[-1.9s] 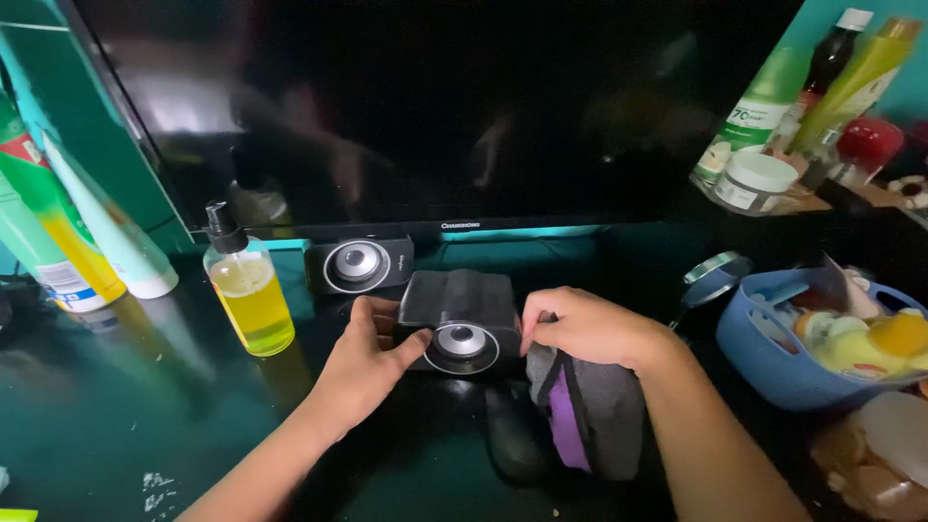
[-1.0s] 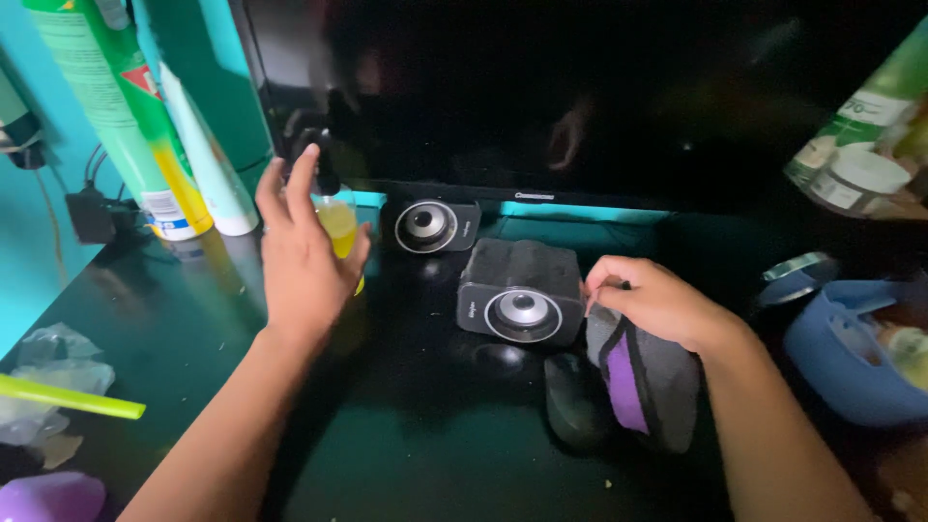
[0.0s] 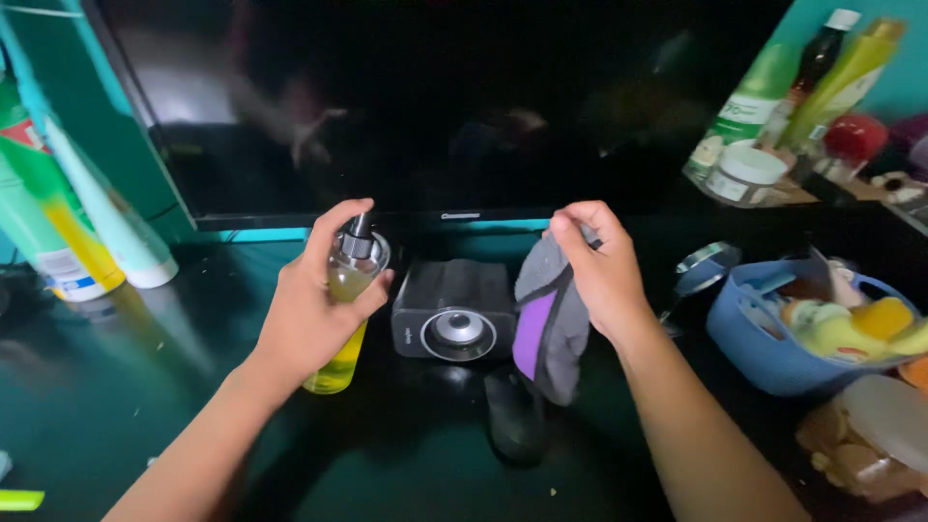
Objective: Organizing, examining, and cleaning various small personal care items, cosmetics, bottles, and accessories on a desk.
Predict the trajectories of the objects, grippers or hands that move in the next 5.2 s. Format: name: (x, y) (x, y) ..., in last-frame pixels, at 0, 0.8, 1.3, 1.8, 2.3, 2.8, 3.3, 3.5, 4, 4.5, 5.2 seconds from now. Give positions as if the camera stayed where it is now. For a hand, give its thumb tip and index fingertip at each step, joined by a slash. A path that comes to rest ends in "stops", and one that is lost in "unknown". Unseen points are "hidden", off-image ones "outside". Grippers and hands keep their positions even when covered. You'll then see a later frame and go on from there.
clear spray bottle of yellow liquid: (345, 307) (377, 297) (368, 294) (370, 296) (365, 301) (368, 301) (352, 306) (380, 269) (366, 262) (357, 261) (334, 272)
gray and purple cloth: (548, 316) (477, 280) (469, 276) (501, 266) (502, 265) (512, 263) (532, 250) (533, 250) (535, 247) (524, 259) (521, 267)
left hand: (391, 282)/(366, 203) (428, 274)/(423, 200) (419, 270)/(414, 189) (421, 272)/(421, 195) (417, 277)/(421, 200) (422, 263)/(419, 197) (405, 280)/(424, 226) (397, 283)/(412, 238) (379, 271)/(391, 226) (375, 265)/(382, 227) (373, 242)/(339, 175)
right hand: (556, 222)/(557, 217) (435, 226)/(442, 197) (434, 227)/(439, 204) (485, 207)/(486, 201) (503, 199)/(506, 198) (513, 195)/(513, 198) (547, 173)/(542, 175) (548, 170)/(543, 172) (544, 167)/(544, 170) (512, 190)/(515, 184) (517, 213)/(521, 215)

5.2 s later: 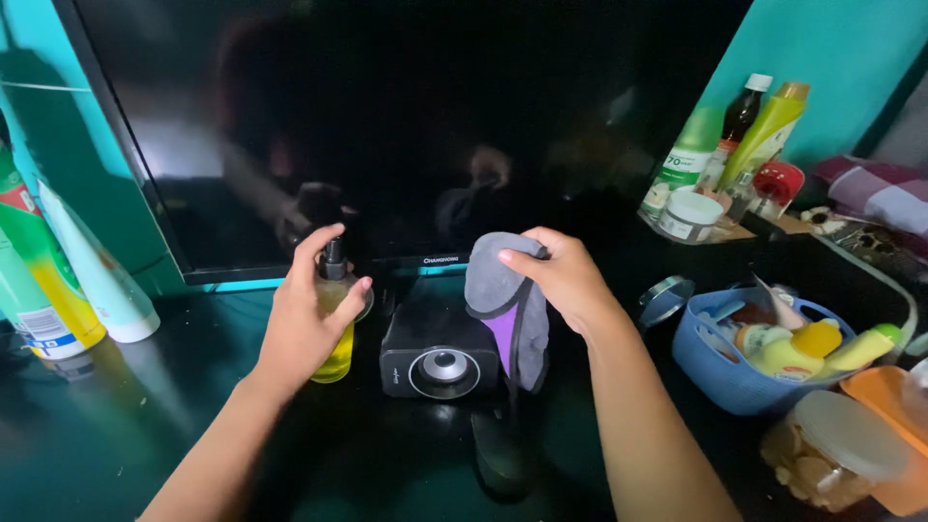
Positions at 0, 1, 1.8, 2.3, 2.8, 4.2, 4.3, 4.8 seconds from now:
black speaker with silver cone: (439, 351) (445, 361) (439, 343) (421, 346) (411, 335) (429, 340) stops
clear spray bottle of yellow liquid: (334, 319) (305, 330) stops
gray and purple cloth: (508, 304) (479, 314) (466, 312) (458, 302) (465, 310) (484, 323) (484, 324) (470, 314)
left hand: (370, 288)/(338, 228) (447, 354)/(381, 281) (435, 369)/(394, 296) (436, 372)/(392, 299) (426, 372)/(391, 294) (428, 379)/(394, 297) stops
right hand: (501, 255)/(505, 256) (450, 295)/(455, 276) (456, 312)/(444, 302) (421, 338)/(402, 321) (429, 358)/(411, 333) (479, 303)/(471, 285) (486, 313)/(478, 295) (457, 299)/(454, 286)

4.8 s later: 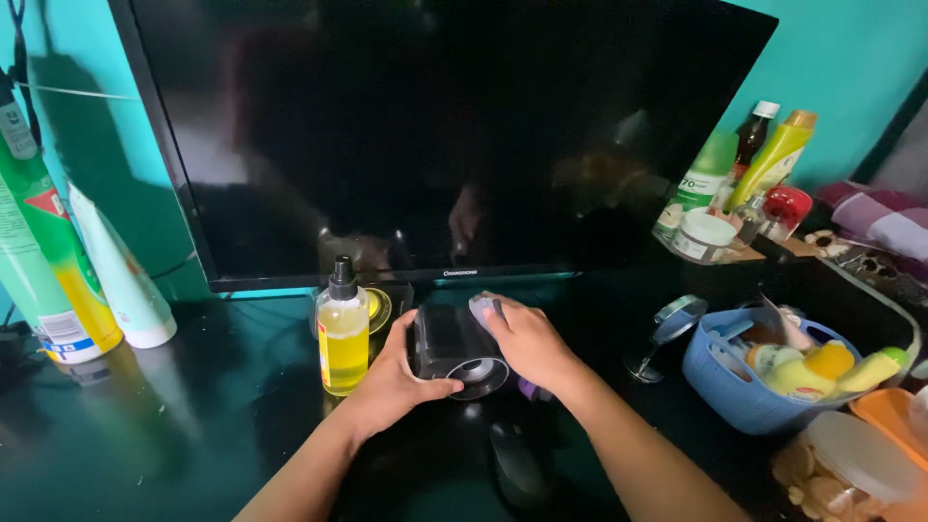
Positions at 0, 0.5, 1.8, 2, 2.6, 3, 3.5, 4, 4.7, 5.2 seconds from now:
gray and purple cloth: (497, 326) (485, 334) (500, 347) (499, 330) (520, 357) (499, 360) (518, 364) (468, 357) (484, 361) (529, 375)
right hand: (486, 310)/(481, 298) (488, 336)/(478, 307) (498, 388)/(460, 354) (476, 373)/(443, 334) (524, 348)/(516, 330) (506, 378)/(495, 341) (521, 386)/(514, 346) (465, 395)/(461, 360) (493, 397)/(479, 353) (526, 375)/(524, 347)

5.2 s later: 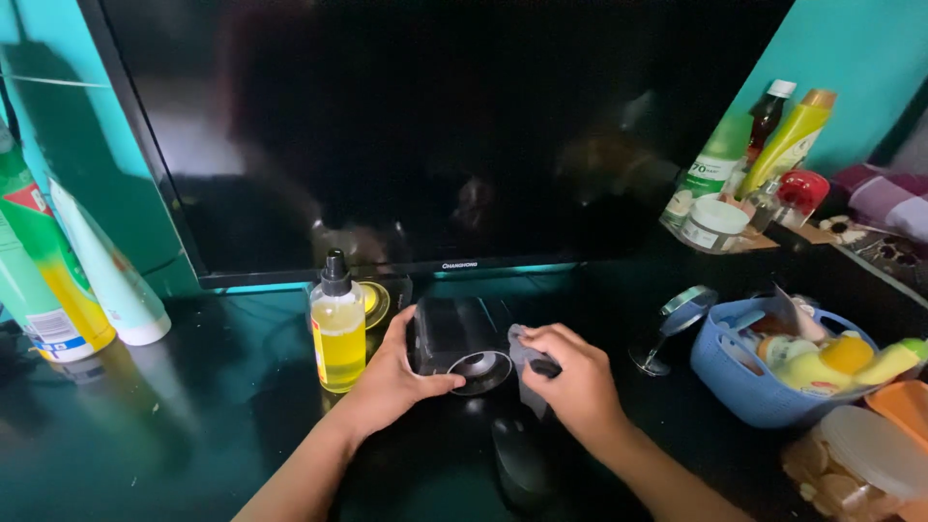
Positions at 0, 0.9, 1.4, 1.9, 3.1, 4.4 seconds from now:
black speaker with silver cone: (461, 345) (459, 343) (464, 332) (486, 343) (468, 323) (459, 313)
gray and purple cloth: (529, 365) (520, 357) (532, 364) (533, 361) (516, 338) (497, 362)
left hand: (459, 384)/(422, 304) (454, 383)/(414, 304) (450, 351)/(440, 315) (476, 370)/(452, 313) (483, 342)/(447, 285) (466, 313)/(437, 261)
right hand: (527, 365)/(524, 337) (518, 305)/(501, 308) (538, 306)/(512, 300) (561, 296)/(536, 280) (498, 274)/(496, 270) (506, 301)/(497, 283)

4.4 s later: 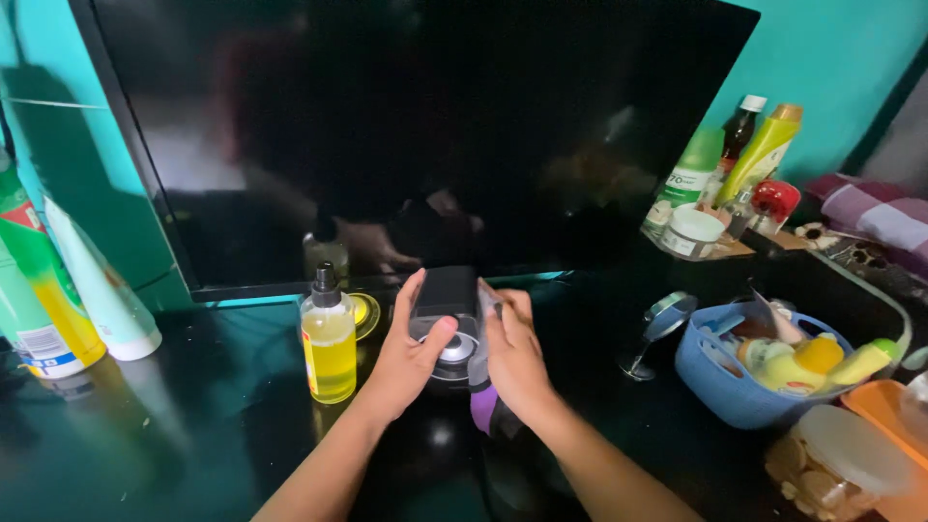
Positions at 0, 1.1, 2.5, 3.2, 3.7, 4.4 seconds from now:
black speaker with silver cone: (447, 322) (449, 342) (435, 338) (445, 343) (438, 349) (445, 349)
gray and purple cloth: (486, 370) (500, 350) (479, 356) (506, 365) (499, 386) (503, 383)
left hand: (453, 322)/(424, 271) (436, 307)/(421, 289) (401, 312)/(407, 297) (400, 311)/(407, 300) (392, 306)/(418, 321) (406, 306)/(407, 301)
right hand: (493, 309)/(484, 291) (463, 288)/(462, 275) (439, 300)/(452, 297) (501, 314)/(515, 319) (504, 341)/(511, 335) (488, 360)/(495, 336)

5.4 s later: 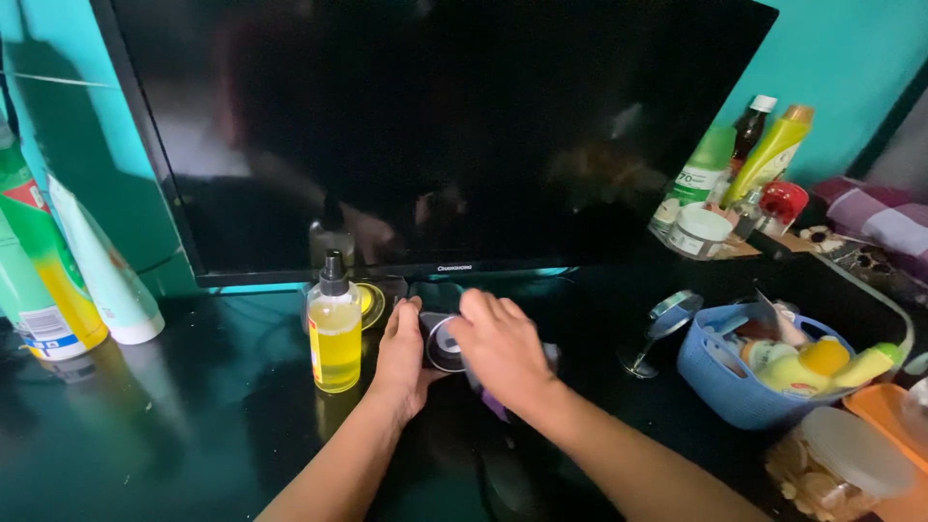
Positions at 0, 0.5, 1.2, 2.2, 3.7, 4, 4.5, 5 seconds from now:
black speaker with silver cone: (447, 341) (463, 339) (476, 313) (459, 296) (449, 292) stops
gray and purple cloth: (505, 386) (517, 378) (521, 371) (496, 348) hidden hidden (538, 350) (536, 347)
left hand: (413, 300)/(412, 294) (405, 304)/(412, 297) (439, 297)/(421, 292) (453, 325)/(413, 283) (556, 339)/(554, 313) (557, 352)/(557, 326) (552, 356)/(549, 335) (549, 350)/(548, 328)
right hand: (460, 342)/(457, 334) (500, 348)/(525, 315) (510, 324)/(528, 302) (488, 301)/(509, 284) (575, 350)/(584, 322) (583, 347)/(590, 321) (585, 339)/(594, 324) (595, 339)/(606, 334)

